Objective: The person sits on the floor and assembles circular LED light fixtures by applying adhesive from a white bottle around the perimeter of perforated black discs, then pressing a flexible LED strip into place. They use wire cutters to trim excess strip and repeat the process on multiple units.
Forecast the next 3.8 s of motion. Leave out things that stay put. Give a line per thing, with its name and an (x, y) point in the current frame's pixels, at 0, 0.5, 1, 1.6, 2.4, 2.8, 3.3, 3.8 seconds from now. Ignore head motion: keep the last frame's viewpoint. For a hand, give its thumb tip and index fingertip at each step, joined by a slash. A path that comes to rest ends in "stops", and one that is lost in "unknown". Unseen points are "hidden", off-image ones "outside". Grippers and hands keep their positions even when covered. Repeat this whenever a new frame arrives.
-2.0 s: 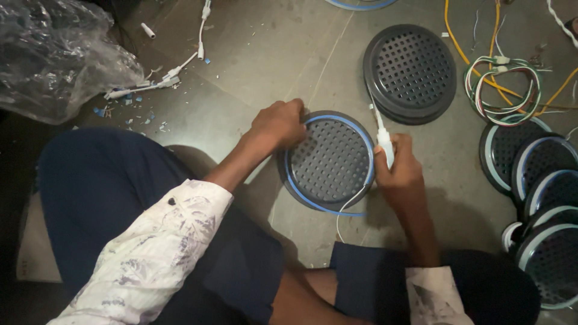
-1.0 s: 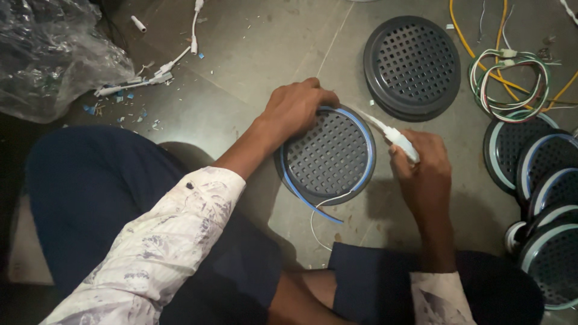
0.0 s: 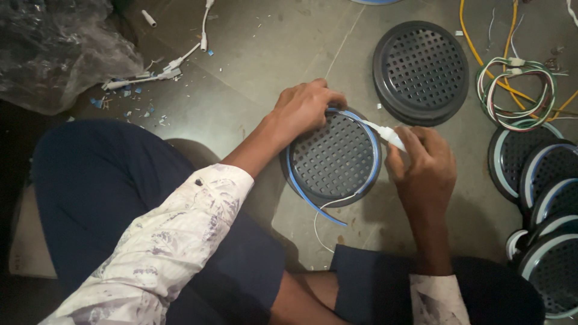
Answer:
white glue bottle: (392, 137) (405, 139) (395, 154) (403, 137) (392, 129) (405, 132) (394, 138) (396, 149)
left hand: (321, 114)/(341, 105) (304, 113)/(307, 103) (318, 101)/(312, 99) (315, 111)/(333, 102) (317, 113)/(333, 103) (317, 111)/(333, 101) (302, 121)/(296, 115) (324, 107)/(335, 98)
right hand: (394, 149)/(400, 129) (401, 142)/(404, 131) (391, 162)/(395, 151) (398, 146)/(406, 129) (394, 142)/(401, 123) (405, 142)/(412, 129) (388, 142)/(393, 136) (392, 157)/(404, 147)

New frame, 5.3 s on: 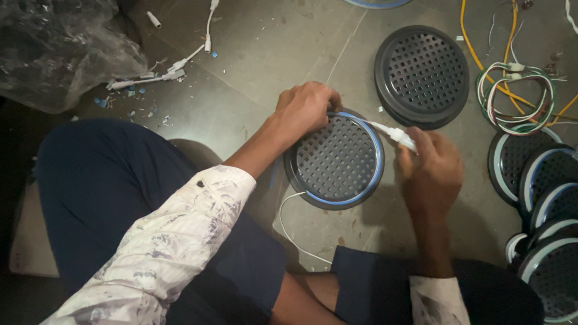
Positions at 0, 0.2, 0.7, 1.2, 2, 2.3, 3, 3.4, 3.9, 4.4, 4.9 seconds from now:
white glue bottle: (403, 138) (410, 143) (393, 151) (404, 150) (393, 146) (393, 146) (393, 141) (388, 135) (389, 134) (461, 145) (451, 152)
left hand: (321, 118)/(337, 107) (319, 120)/(335, 105) (308, 117)/(303, 114) (316, 112)/(331, 104) (313, 112)/(325, 103) (311, 110)/(325, 103) (315, 111)/(328, 104) (319, 115)/(329, 105) (318, 116)/(330, 104) (318, 114)/(330, 104) (321, 112)/(334, 103)
right hand: (403, 148)/(412, 132) (406, 151)/(413, 136) (387, 151)/(396, 145) (398, 151)/(406, 145) (388, 150)/(395, 141) (387, 149)/(395, 140) (391, 148)/(400, 132) (390, 145)/(397, 128) (392, 144)/(401, 127) (454, 148)/(466, 144) (438, 159)/(460, 158)

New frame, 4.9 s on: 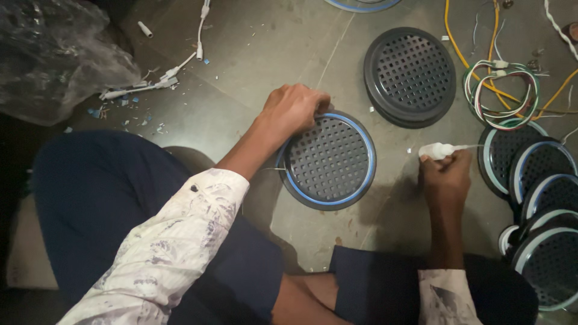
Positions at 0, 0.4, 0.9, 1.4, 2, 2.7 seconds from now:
perforated black disc: (327, 161) (328, 162) (329, 160) (325, 164) (315, 172) (311, 175)
blue LED strip with white lead: (372, 158) (373, 159) (374, 156) (369, 160) (359, 167) (354, 170)
left hand: (310, 116)/(322, 107) (312, 118)/(322, 110) (298, 124)/(309, 115) (319, 103)/(322, 101) (299, 130)/(293, 121) (320, 119)/(328, 114)
right hand: (425, 158)/(446, 156) (410, 175)/(424, 185) (374, 160)/(382, 162) (356, 186)/(365, 214) (357, 184)/(367, 206) (355, 161)/(356, 153)

